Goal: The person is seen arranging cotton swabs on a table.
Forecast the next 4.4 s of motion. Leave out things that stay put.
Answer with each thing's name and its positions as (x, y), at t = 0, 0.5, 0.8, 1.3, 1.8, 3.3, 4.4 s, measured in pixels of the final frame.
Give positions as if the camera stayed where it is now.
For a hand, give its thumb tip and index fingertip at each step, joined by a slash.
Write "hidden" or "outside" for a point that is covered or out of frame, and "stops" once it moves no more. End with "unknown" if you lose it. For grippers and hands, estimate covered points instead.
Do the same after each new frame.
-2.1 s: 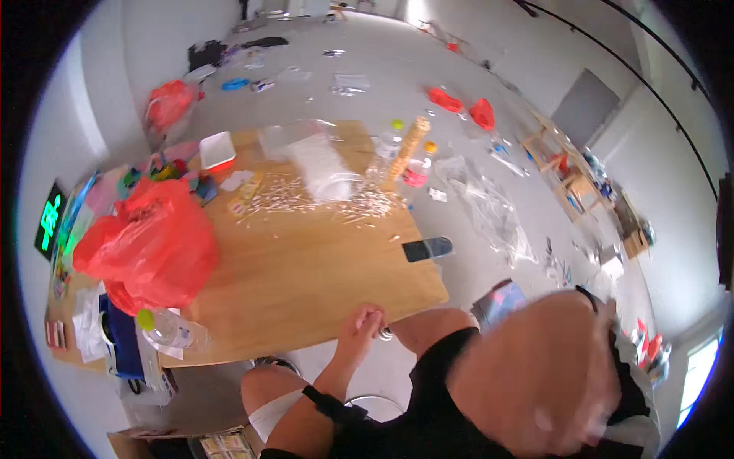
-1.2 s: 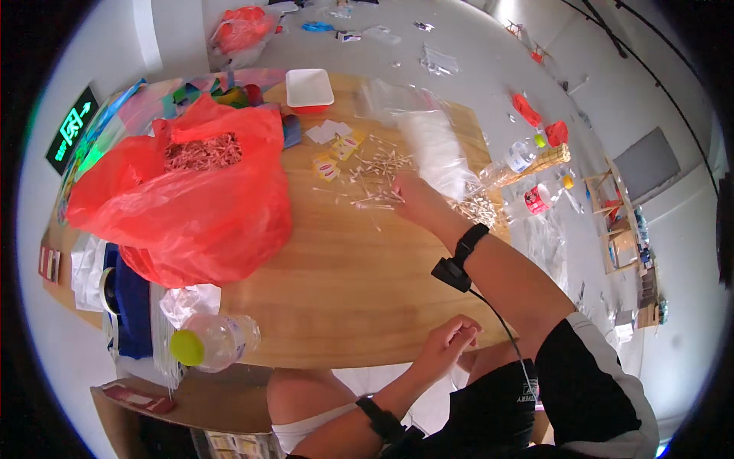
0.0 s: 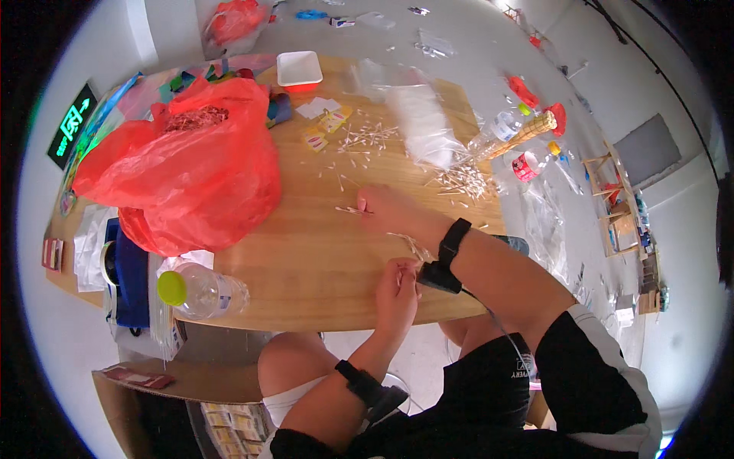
bunch of cotton swabs: (413, 246) (411, 234) (394, 241) (392, 238) (390, 235) (389, 233) (399, 238)
left hand: (410, 267)/(417, 265) (404, 269)/(414, 266) (387, 263)/(395, 261) (360, 262)/(363, 257) (367, 264)/(372, 259) (364, 262)/(370, 257) (351, 261)/(355, 256)
right hand: (364, 220)/(366, 209) (412, 234)/(412, 219) (399, 263)/(399, 229) unknown

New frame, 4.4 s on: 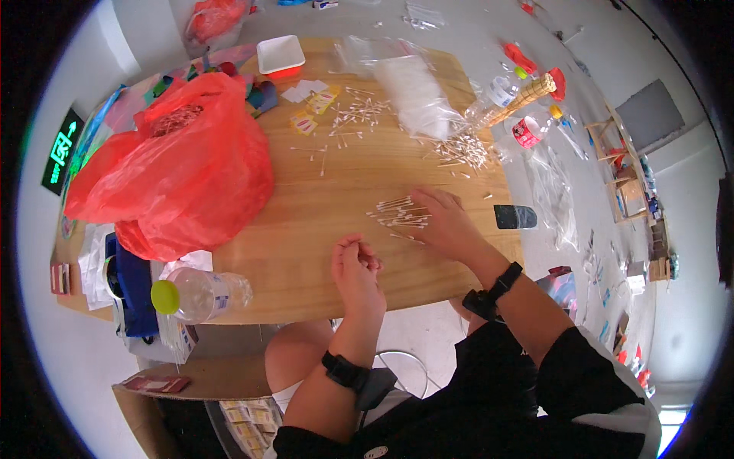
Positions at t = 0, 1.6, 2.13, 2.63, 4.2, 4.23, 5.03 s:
bunch of cotton swabs: (401, 215) (392, 223) (405, 221) (403, 223) (400, 228) (400, 228) (393, 227)
left hand: (353, 243)/(357, 237) (347, 235)/(354, 229) (403, 234)/(385, 201) (397, 225)/(385, 197) (346, 218)/(359, 202) stops
right hand: (413, 235)/(414, 192) (395, 238)/(402, 193) (443, 206)/(424, 188) (429, 208)/(419, 186) (398, 292)/(404, 245) (398, 292)/(403, 245) (392, 259)/(392, 214)

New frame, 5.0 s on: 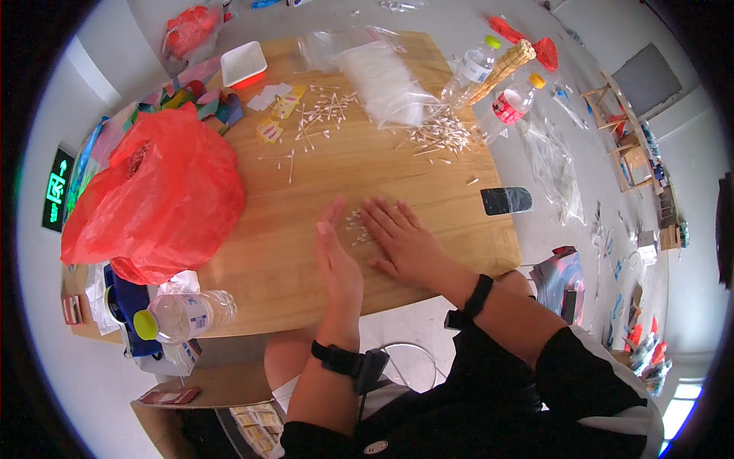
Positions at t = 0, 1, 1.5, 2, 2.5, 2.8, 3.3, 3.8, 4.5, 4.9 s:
left hand: (316, 225)/(333, 202) (315, 224)/(337, 204) (314, 223)/(338, 206) (312, 225)/(338, 206) (313, 226)/(339, 209) (311, 225)/(338, 208) (311, 226)/(336, 209) (312, 225)/(336, 210) (302, 228)/(330, 210) (297, 227)/(321, 209)
right hand: (372, 259)/(367, 212) (388, 237)/(390, 229) (379, 220)/(379, 213) (383, 214)/(383, 209) (390, 200)/(388, 194) (383, 219)/(373, 193) (421, 199)/(408, 182) (479, 170)/(469, 171) (421, 193)/(413, 172) (375, 259)/(367, 209)

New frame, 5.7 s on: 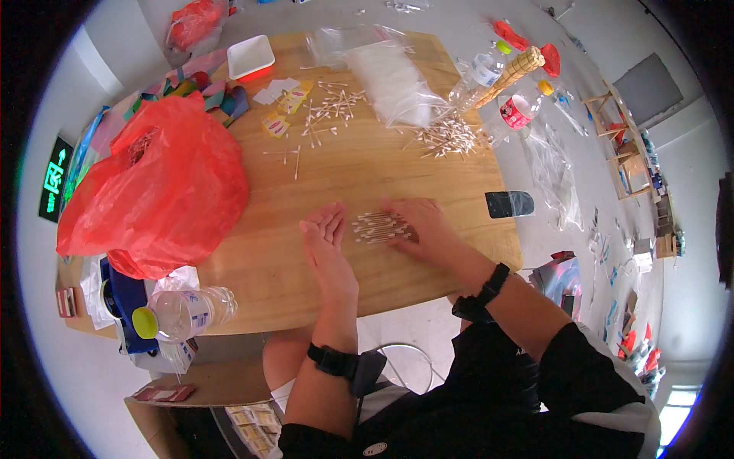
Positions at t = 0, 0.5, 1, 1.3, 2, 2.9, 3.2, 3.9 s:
left hand: (303, 221)/(329, 207) (349, 232)/(353, 224) (354, 233)/(359, 221) (353, 230)/(358, 221) (353, 229)/(354, 218) (353, 228)/(352, 223) (357, 232)/(358, 226) (360, 232)/(359, 227)
right hand: (393, 246)/(384, 202) (411, 229)/(405, 203) stops

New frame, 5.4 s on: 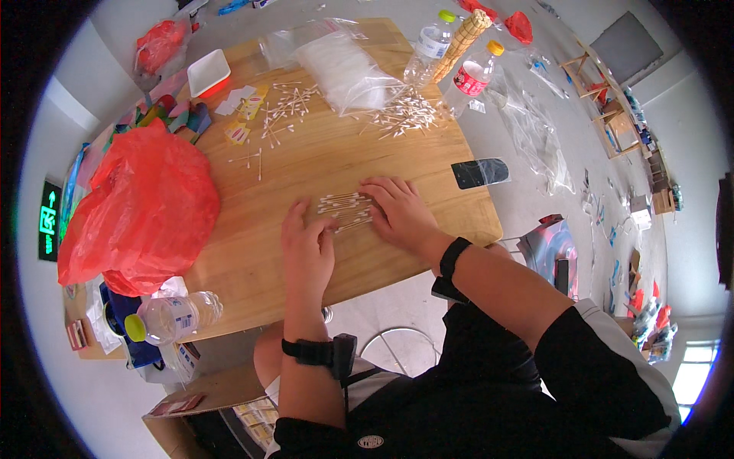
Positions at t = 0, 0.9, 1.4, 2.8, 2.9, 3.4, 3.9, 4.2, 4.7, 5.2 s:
single cotton swab: hidden hidden (265, 207) (248, 209) stops
single cotton swab: hidden hidden (268, 202) (253, 205) stops
left hand: (323, 231)/(329, 226) (342, 237)/(335, 231) (277, 222)/(268, 217) (303, 213)/(319, 183) (290, 216)/(306, 186) unknown
right hand: (376, 209)/(366, 189) (374, 209)/(366, 190) (379, 207)/(367, 188) (364, 187)/(356, 166) (346, 208)/(347, 175) (331, 238)/(326, 186) (337, 249)/(331, 198) (389, 173)/(368, 157) (344, 215)/(340, 173) (343, 218)/(330, 186)

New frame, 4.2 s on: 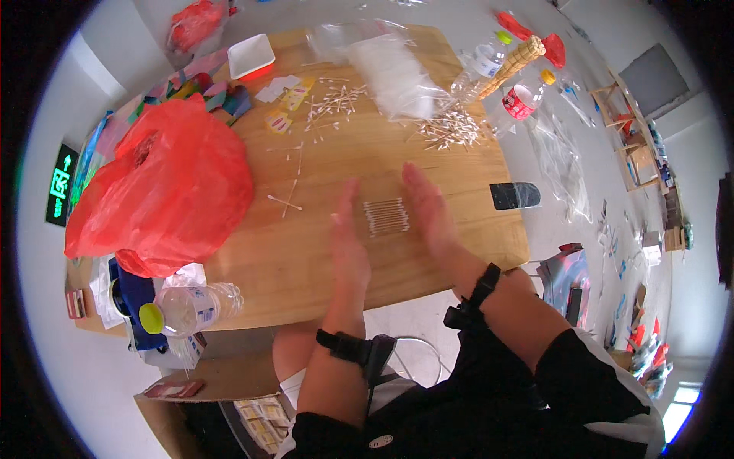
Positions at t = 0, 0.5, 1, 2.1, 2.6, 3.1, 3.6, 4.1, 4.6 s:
left hand: (326, 212)/(346, 183) (322, 209)/(340, 182) (311, 217)/(338, 183) (349, 215)/(356, 185) (409, 234)/(383, 197) (410, 244)/(384, 207) (408, 245)/(381, 208) (404, 240)/(380, 201) (403, 240)/(377, 201)
right hand: (433, 186)/(411, 167) (383, 222)/(384, 179) (382, 225)/(373, 191) (424, 192)/(403, 172) (421, 259)/(418, 228) (402, 266)/(400, 228) (412, 239)/(406, 202) (403, 242)/(396, 210) (405, 242)/(402, 209)

